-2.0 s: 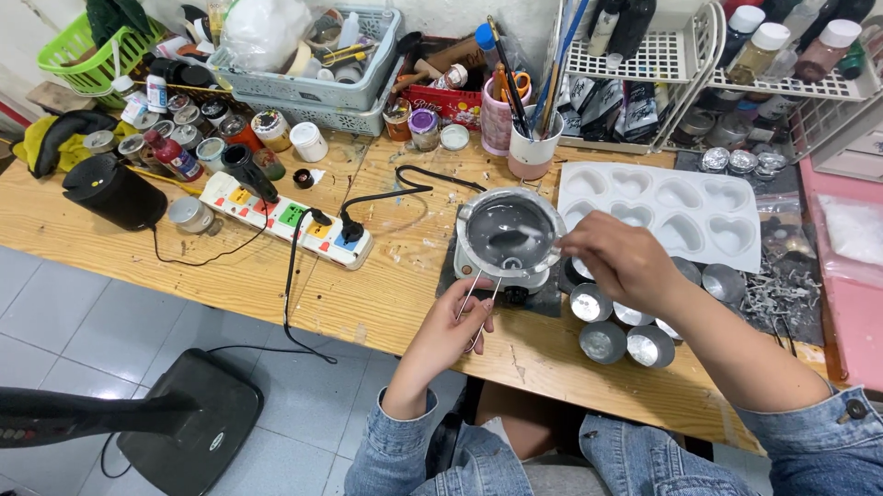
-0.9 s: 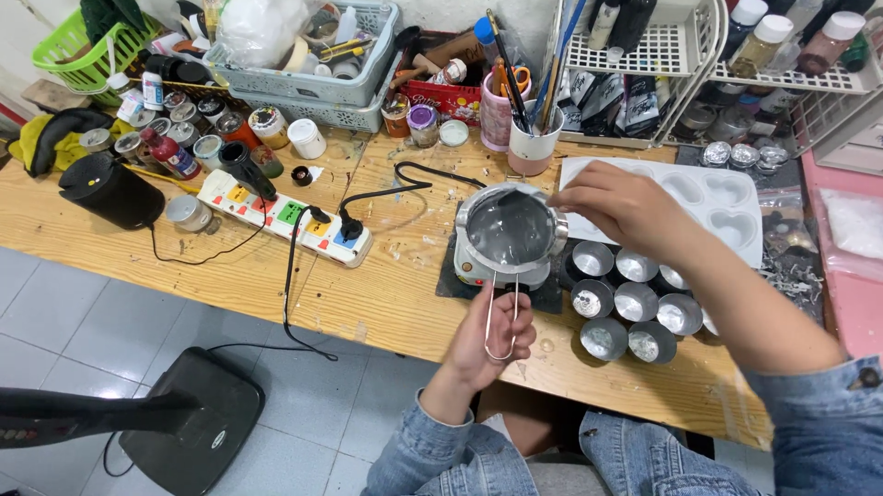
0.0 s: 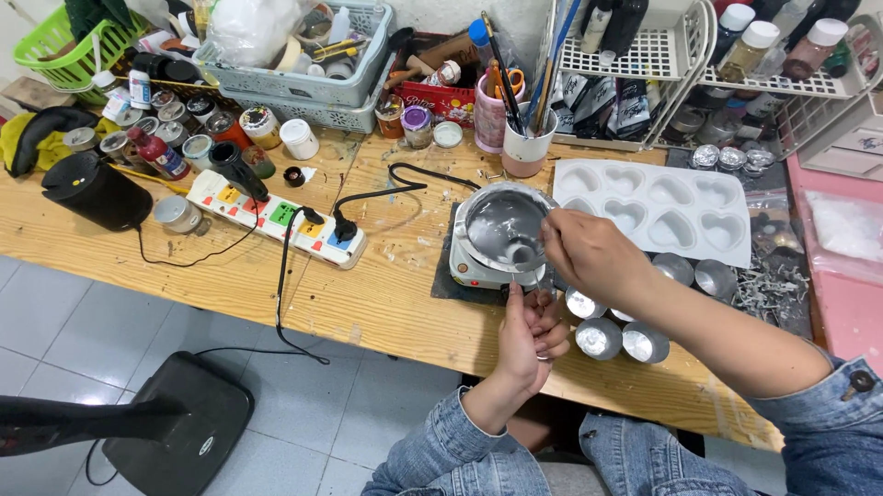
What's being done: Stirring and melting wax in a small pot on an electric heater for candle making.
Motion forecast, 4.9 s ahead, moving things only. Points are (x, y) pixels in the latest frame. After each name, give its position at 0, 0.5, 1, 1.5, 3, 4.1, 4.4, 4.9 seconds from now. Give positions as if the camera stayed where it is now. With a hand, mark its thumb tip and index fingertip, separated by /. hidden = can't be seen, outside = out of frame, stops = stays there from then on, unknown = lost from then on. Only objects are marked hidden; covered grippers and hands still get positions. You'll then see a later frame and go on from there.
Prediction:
metal spoon: (535, 242) (515, 225) (549, 220) (550, 215) (551, 212) (554, 228) (561, 230) (550, 245)
left hand: (513, 282)/(545, 306) (515, 280)/(543, 306) (505, 281)/(531, 307) (504, 282)/(530, 306) (496, 279)/(523, 307) (497, 280)/(525, 306) stops
right hand: (543, 238)/(549, 232) (517, 198)/(520, 204) (570, 202)/(561, 213) (575, 213)/(566, 215) (571, 236)/(567, 230) (573, 229)/(566, 231) (592, 219)/(573, 226) (570, 249)/(564, 244)

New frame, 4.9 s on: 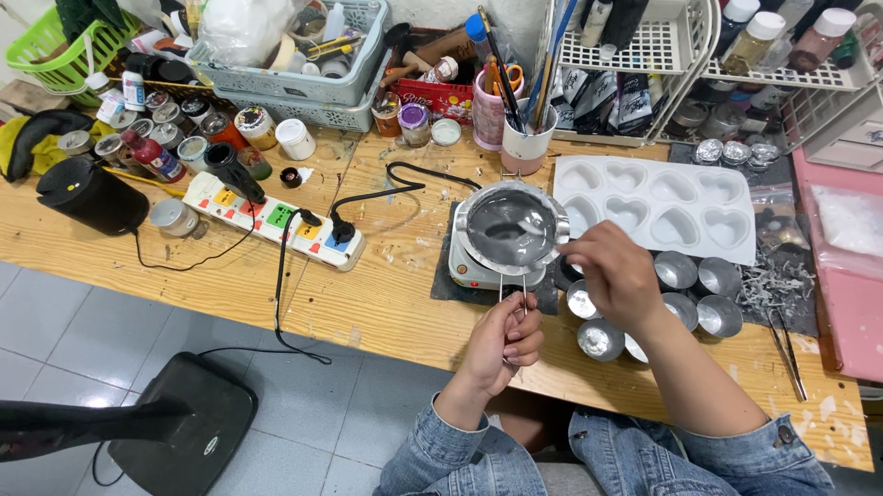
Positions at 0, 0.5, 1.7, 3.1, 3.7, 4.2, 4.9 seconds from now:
metal spoon: (550, 248) (537, 246) (528, 226) (526, 225) (548, 213) (562, 226) (555, 224)
left hand: (514, 293)/(530, 306) (513, 293)/(529, 305) (513, 292)/(521, 305) (512, 295)/(518, 307) (491, 286)/(522, 303) stops
right hand: (572, 252)/(565, 246) (548, 264)/(549, 255) (548, 240)/(540, 231) (541, 241)/(538, 232) (562, 224)/(566, 221) (604, 212)/(586, 220) (571, 231)/(570, 228)

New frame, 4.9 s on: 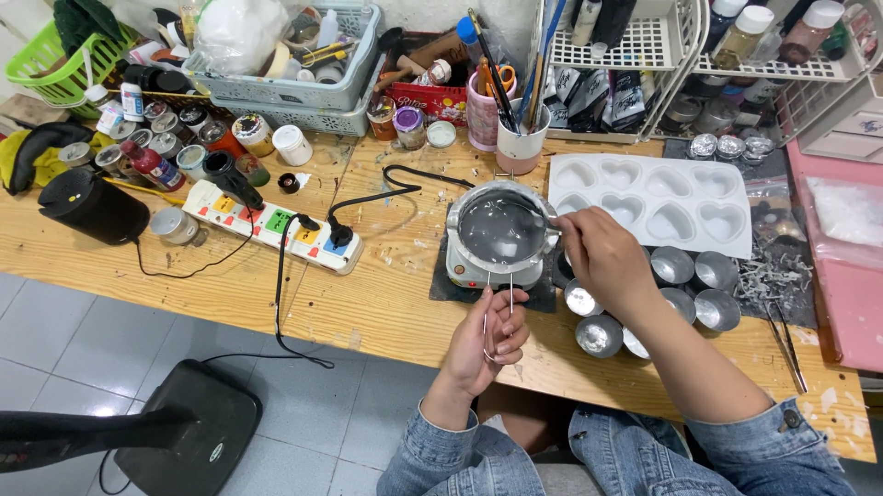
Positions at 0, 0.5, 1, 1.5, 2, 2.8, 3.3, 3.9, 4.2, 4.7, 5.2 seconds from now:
metal spoon: (546, 220) (552, 223) (548, 244) (551, 233) (541, 223) (560, 217) (540, 252) (525, 217) (489, 209) (512, 234) (516, 197)
left hand: (486, 286)/(523, 300) (499, 295)/(525, 301) (515, 307)/(521, 305) (510, 308)/(517, 304) (498, 312)/(482, 285) (475, 303)/(454, 274) (474, 303)/(454, 275) (481, 307)/(461, 275) (476, 310)/(459, 276) (466, 307)/(451, 275) (454, 290)/(439, 261)
right hand: (561, 227)/(561, 224) (588, 217)/(571, 220) (567, 235)/(561, 240) (589, 217)/(571, 226) (553, 234)/(555, 229) (591, 207)/(581, 212) (552, 242)/(550, 240) (527, 182)/(535, 182) (496, 198)/(499, 190) (537, 231)/(533, 226) (542, 193)/(532, 188)

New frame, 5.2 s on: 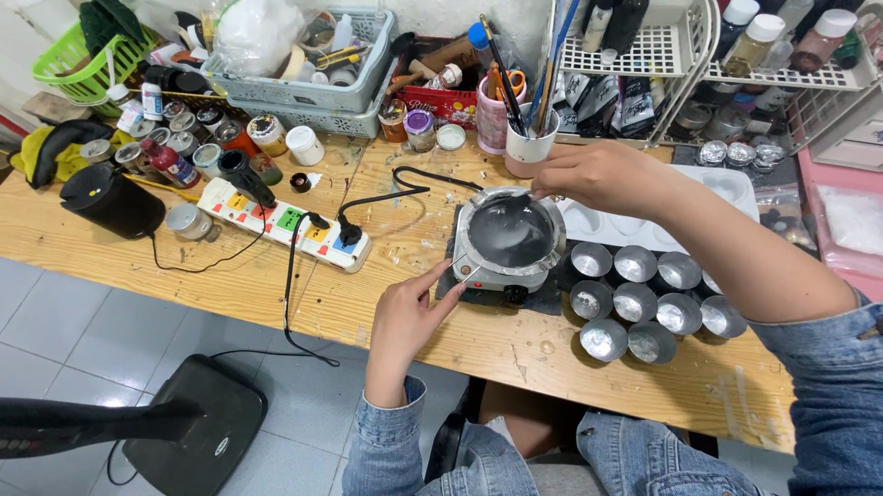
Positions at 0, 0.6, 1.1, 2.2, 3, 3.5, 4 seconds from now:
metal spoon: (527, 200) (555, 230) (559, 213) (522, 237) (541, 225) (548, 175) (565, 216)
left hand: (463, 291)/(449, 262) (480, 294)/(460, 271) (510, 322)/(515, 306) (491, 295)/(516, 320) (489, 294)/(516, 317) (469, 284)/(492, 311) (466, 284)/(489, 312)
right hand: (553, 196)/(543, 191) (569, 211)/(571, 216) (562, 196)/(571, 195) (544, 234)/(531, 228) (565, 224)/(565, 216) (581, 157)/(577, 163) (603, 187)/(596, 199)

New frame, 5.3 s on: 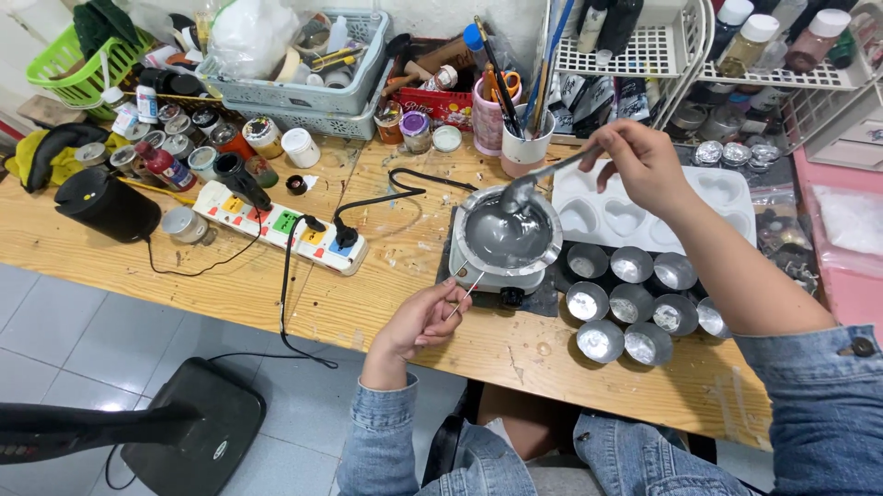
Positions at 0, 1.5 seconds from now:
metal spoon: (549, 171) (548, 217)
left hand: (449, 278)/(465, 308) (487, 297)/(514, 321)
right hand: (606, 134)/(590, 149) (580, 195)/(563, 207)

